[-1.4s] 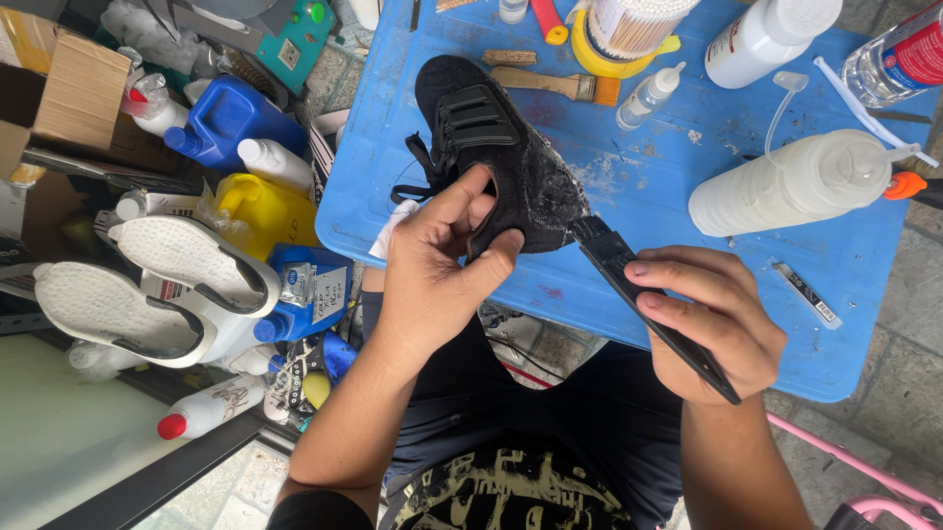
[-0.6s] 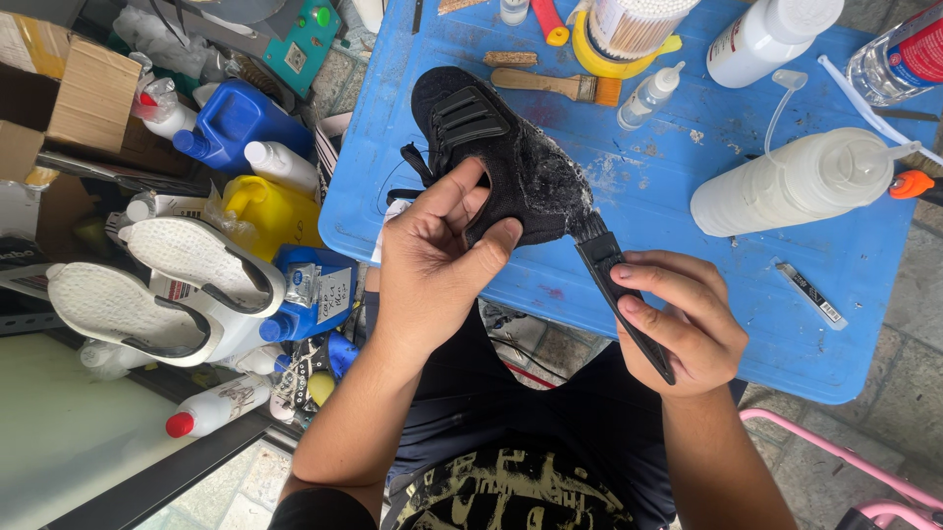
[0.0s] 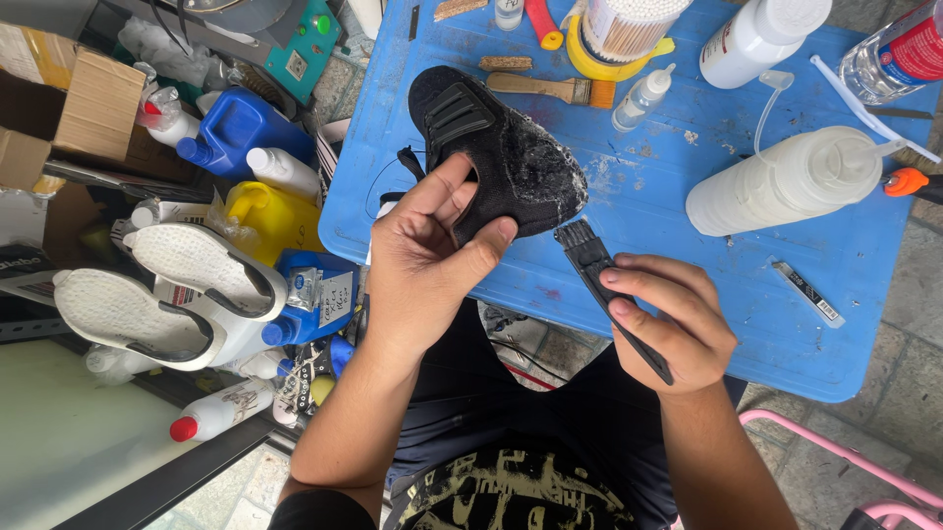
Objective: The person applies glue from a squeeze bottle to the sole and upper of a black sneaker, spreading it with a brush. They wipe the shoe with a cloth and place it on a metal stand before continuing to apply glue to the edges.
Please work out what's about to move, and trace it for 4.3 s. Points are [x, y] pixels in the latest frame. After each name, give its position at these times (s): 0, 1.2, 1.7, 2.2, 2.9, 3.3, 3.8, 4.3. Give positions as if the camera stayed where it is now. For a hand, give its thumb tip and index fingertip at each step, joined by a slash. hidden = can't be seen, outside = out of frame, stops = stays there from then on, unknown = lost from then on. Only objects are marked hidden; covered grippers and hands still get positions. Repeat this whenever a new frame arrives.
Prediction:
black sneaker: [497, 159] [320, 269] [479, 318] [503, 310] [520, 309] [520, 310] [517, 309] [513, 305]
black brush: [611, 297] [747, 330] [710, 269] [705, 254] [798, 308] [805, 306] [800, 311] [795, 326]
large white squeeze bottle: [784, 181] [784, 181] [784, 181] [759, 182] [765, 241] [772, 238] [766, 242] [764, 256]
white cloth: [386, 211] [105, 311] hidden hidden hidden hidden hidden hidden
left hand: [505, 234]/[472, 153] [278, 284]/[280, 265] [450, 255]/[461, 267] [479, 252]/[491, 254] [504, 262]/[515, 261] [503, 257]/[516, 258] [502, 254]/[511, 266] [493, 242]/[506, 241]
right hand: [598, 291]/[610, 301] [743, 332]/[757, 321] [859, 245]/[732, 191] [797, 189]/[713, 167] [799, 294]/[804, 208] [799, 288]/[824, 207] [790, 294]/[815, 210] [780, 304]/[806, 223]

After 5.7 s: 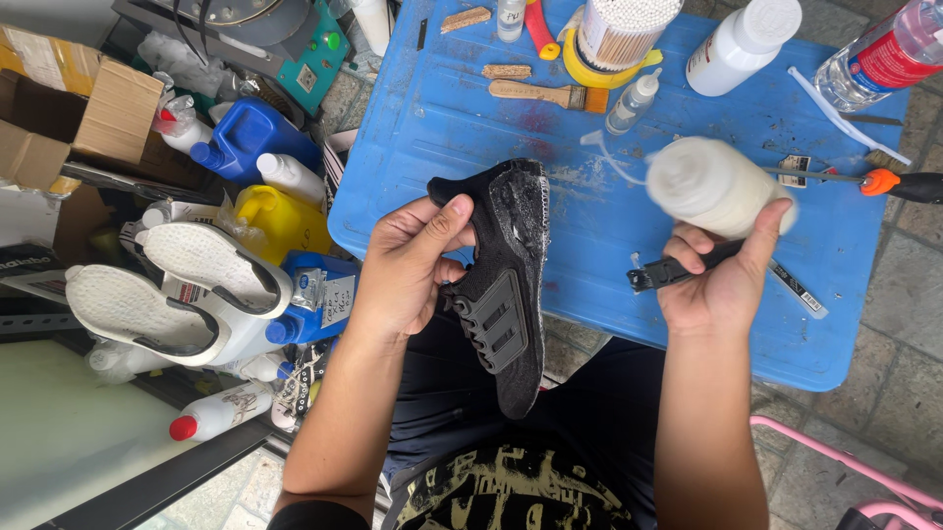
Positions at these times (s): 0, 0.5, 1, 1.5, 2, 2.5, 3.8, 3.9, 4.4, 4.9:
black brush: [682, 265] [689, 271] [726, 261] [654, 216] [618, 236] [588, 248] [601, 280] [597, 286] [618, 293] [620, 295]
large white squeeze bottle: [719, 188] [756, 186] stops
white cloth: hidden hidden hidden [380, 275] [384, 281] [390, 274] hidden hidden hidden [447, 300]
left hand: [458, 203]/[472, 211] [484, 219]/[500, 214] [494, 226]/[506, 227] [505, 232]/[509, 245] [508, 231]/[506, 251] [511, 231]/[508, 252] [497, 213]/[505, 228] [495, 210]/[502, 227] [491, 203]/[497, 222] [480, 193]/[493, 205]
right hand: [796, 200]/[734, 176] [789, 219]/[689, 201] [839, 237]/[726, 222] [618, 215]/[637, 207] [583, 232]/[601, 221] [557, 237]/[570, 226] [573, 258]/[580, 249] [575, 267]/[577, 256] [588, 270]/[598, 265] [593, 280]/[601, 272]

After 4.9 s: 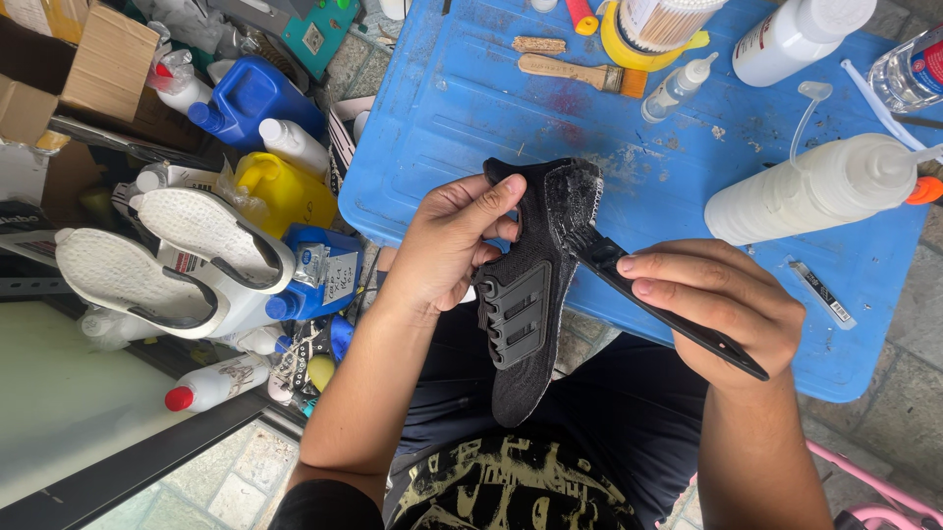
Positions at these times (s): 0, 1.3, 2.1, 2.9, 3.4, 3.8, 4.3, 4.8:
black sneaker: [533, 284] [536, 265] [537, 262] [508, 223] [505, 206] [449, 173] [510, 163] [519, 171]
black brush: [666, 303] [665, 315] [668, 334] [687, 298] [666, 263] [732, 274] [739, 274] [773, 262]
white cloth: [469, 293] hidden hidden [447, 273] [423, 293] [397, 315] [435, 276] [460, 250]
left hand: [512, 181]/[524, 194] [496, 161]/[504, 182] [492, 158]/[499, 183] [472, 158]/[467, 157] [501, 255]/[502, 221] [431, 220]/[415, 204] [448, 132]/[465, 109] [468, 139]/[483, 116]
right hand: [634, 284]/[647, 278] [627, 295]/[650, 287] [627, 324]/[647, 308] [694, 292]/[670, 299] [674, 260]/[647, 265] [743, 294]/[728, 283] [883, 228]/[778, 181] [875, 251]/[790, 202]

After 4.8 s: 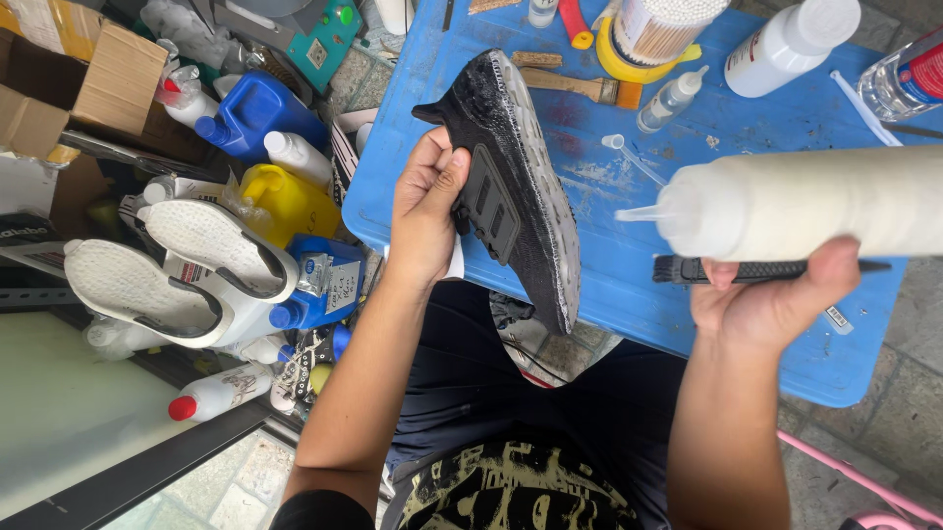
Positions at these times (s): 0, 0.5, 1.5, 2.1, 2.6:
black sneaker: [511, 184] [505, 185] [497, 178] [493, 172] [482, 162]
black brush: [759, 269] [762, 270] [762, 276] [772, 298] [779, 309]
large white squeeze bottle: [803, 203] [760, 198] [756, 205] [761, 231] [766, 240]
left hand: [461, 153]/[476, 132] [462, 152]/[477, 130] [449, 146]/[463, 123] [439, 138]/[451, 115] [426, 130]/[441, 113]
right hand: [856, 258]/[774, 211] [730, 250]/[731, 202] [727, 256]/[727, 205] [733, 280]/[733, 227] [739, 285]/[751, 213]

